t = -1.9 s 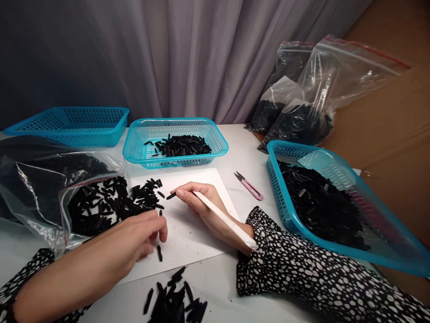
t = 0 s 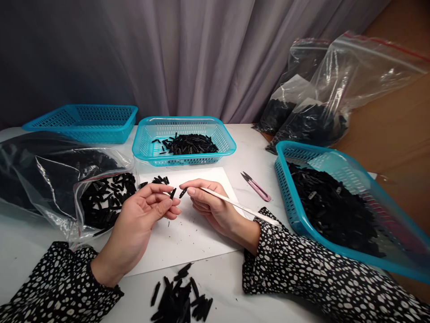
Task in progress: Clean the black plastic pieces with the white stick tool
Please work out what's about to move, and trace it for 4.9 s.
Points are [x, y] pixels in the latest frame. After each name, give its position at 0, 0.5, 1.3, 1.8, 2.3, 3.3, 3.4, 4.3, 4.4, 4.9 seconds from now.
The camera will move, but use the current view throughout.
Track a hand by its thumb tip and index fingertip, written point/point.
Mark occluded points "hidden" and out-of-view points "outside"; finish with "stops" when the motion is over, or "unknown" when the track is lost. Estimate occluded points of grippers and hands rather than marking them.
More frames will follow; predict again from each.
white stick tool: [239, 205] [235, 212] [250, 260] [239, 266] [241, 270] [240, 285] [243, 284] [246, 280] [244, 283] [252, 264]
black plastic piece: [173, 194] [178, 201] [172, 206] [176, 209] [176, 211] [178, 216] [178, 216] [173, 212] stops
left hand: [178, 195]/[172, 188] [184, 201]/[185, 206] [180, 205]/[180, 211] [184, 209]/[173, 218] [183, 211]/[170, 221] [185, 213]/[173, 221] [186, 214]/[174, 222] [182, 209]/[169, 219] [182, 209]/[170, 219] [182, 208]/[174, 219]
right hand: [187, 190]/[179, 190] [180, 196]/[172, 198] [188, 210]/[169, 199] [191, 228]/[188, 230] [191, 229]/[185, 231] [193, 228]/[186, 233] [194, 227]/[188, 231] [194, 237]/[185, 237] [192, 235]/[182, 235] [196, 212]/[196, 218]

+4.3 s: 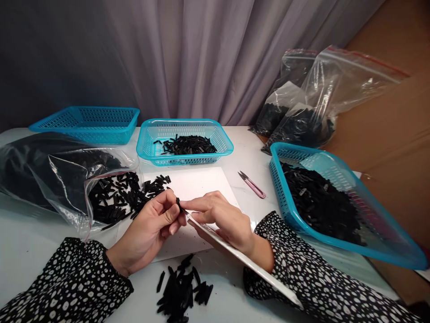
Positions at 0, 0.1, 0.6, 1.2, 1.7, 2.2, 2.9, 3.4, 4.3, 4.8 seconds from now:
white stick tool: [243, 259] [241, 262] [248, 247] [248, 250] [238, 176] [182, 227] [213, 227] [226, 217] [228, 215] [231, 211]
black plastic piece: [179, 205] [179, 203] [179, 205] [145, 194] hidden hidden hidden hidden hidden hidden
black plastic piece: hidden hidden hidden hidden hidden hidden hidden [164, 209] [169, 199] [170, 194]
left hand: [187, 201]/[174, 212] [186, 202]/[174, 212] [186, 201]/[178, 212] [148, 176]/[146, 186] [203, 177]/[207, 165] [166, 206]/[164, 209] [173, 196]/[173, 211] [170, 208]/[168, 212] [168, 197]/[165, 200] [171, 195]/[167, 193]
right hand: [198, 225]/[190, 225] [196, 225]/[187, 224] [198, 205]/[198, 210] [196, 207]/[193, 223] [199, 159]/[191, 167] [173, 201]/[172, 204] [177, 193]/[176, 198] [183, 185]/[186, 195] [182, 188]/[180, 190] [183, 187]/[187, 197]

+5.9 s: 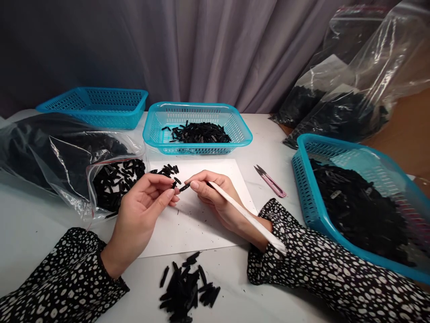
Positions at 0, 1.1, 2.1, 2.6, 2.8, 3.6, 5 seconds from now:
white stick tool: [245, 215] [249, 211] [241, 207] [243, 198] [246, 196] [237, 206] [244, 188]
black plastic piece: [174, 185] [179, 189] [183, 186] [188, 188] hidden hidden hidden
black plastic piece: hidden hidden hidden hidden [176, 187] [184, 189] [189, 181]
left hand: [174, 188]/[172, 184] [180, 194]/[171, 192] [175, 194]/[180, 193] [166, 188]/[171, 195] [175, 186]/[174, 188] [170, 197]/[171, 199] [186, 219]/[182, 224]
right hand: [189, 182]/[188, 188] [189, 184]/[186, 189] [187, 184]/[185, 184] [191, 183]/[191, 186] [193, 183]/[196, 191] [186, 183]/[188, 190] [192, 177]/[186, 179]

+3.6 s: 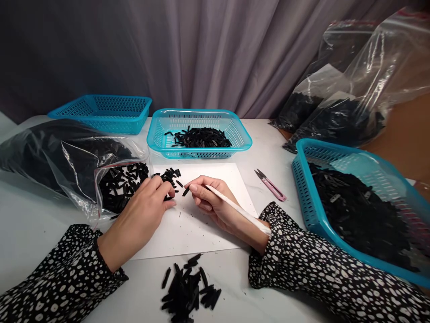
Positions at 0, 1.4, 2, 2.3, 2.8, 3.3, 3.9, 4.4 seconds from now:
white stick tool: [237, 208] [244, 191] [251, 190] [231, 225] [239, 211] [242, 207] [242, 203] [249, 192]
black plastic piece: hidden [193, 224] [184, 197] [181, 196] [186, 192] [187, 190] [187, 189] hidden
black plastic piece: hidden hidden hidden hidden [169, 197] [168, 198] [179, 187] [181, 189]
left hand: [173, 199]/[174, 201] [188, 221]/[185, 225] [185, 197]/[180, 202] [183, 194]/[170, 198] [162, 205]/[160, 215] [168, 187]/[166, 197] [182, 191]/[177, 182] [185, 192]/[176, 188]
right hand: [189, 186]/[191, 192] [194, 180]/[188, 181] [200, 183]/[198, 189] [181, 195]/[183, 200] [189, 187]/[196, 196] [190, 186]/[184, 186] [191, 188]/[185, 185] [196, 179]/[193, 191]

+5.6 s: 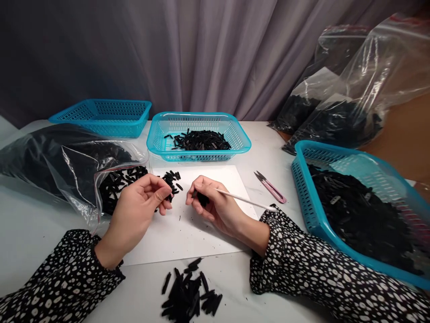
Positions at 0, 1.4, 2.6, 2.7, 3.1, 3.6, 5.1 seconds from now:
white stick tool: [245, 200] [228, 224] [236, 221] [236, 221] [241, 203] [230, 219] [247, 193]
black plastic piece: hidden [182, 194] [184, 194] [184, 194] [192, 197] hidden hidden
black plastic piece: hidden hidden hidden hidden [178, 190] [183, 196] hidden
left hand: [174, 184]/[168, 191] [177, 186]/[166, 189] [171, 198]/[168, 199] [170, 198]/[168, 201] [176, 191]/[174, 191] [183, 200]/[173, 195] [184, 193]/[180, 182]
right hand: [193, 182]/[194, 194] [185, 196]/[188, 193] [187, 192]/[187, 191] [187, 193]/[185, 191] [193, 189]/[195, 194] [186, 190]/[190, 199] [197, 183]/[198, 192]

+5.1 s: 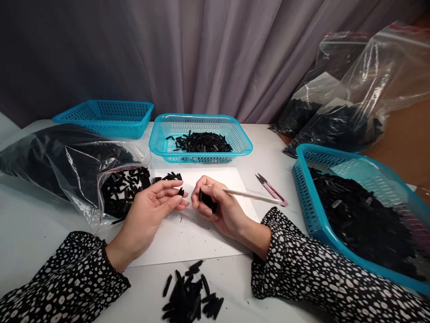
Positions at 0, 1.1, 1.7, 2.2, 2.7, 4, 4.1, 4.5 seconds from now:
white stick tool: [250, 196] [237, 215] [237, 215] [242, 207] [244, 201] [234, 211] [234, 210] [230, 214]
black plastic piece: [181, 192] [190, 194] hidden hidden hidden hidden hidden hidden
black plastic piece: hidden [182, 189] [188, 195] [189, 193] [191, 193] hidden hidden hidden
left hand: [186, 194]/[182, 183] [189, 191]/[181, 190] [191, 198]/[178, 196] [168, 200]/[172, 200] [170, 196]/[173, 201] [184, 186]/[182, 192] [181, 183]/[181, 192] [186, 188]/[181, 202]
right hand: [200, 184]/[200, 193] [192, 190]/[188, 191] [190, 190]/[193, 200] [192, 190]/[188, 191] [193, 188]/[191, 193] [191, 187]/[191, 193] [191, 186]/[191, 193] [187, 189]/[185, 189]

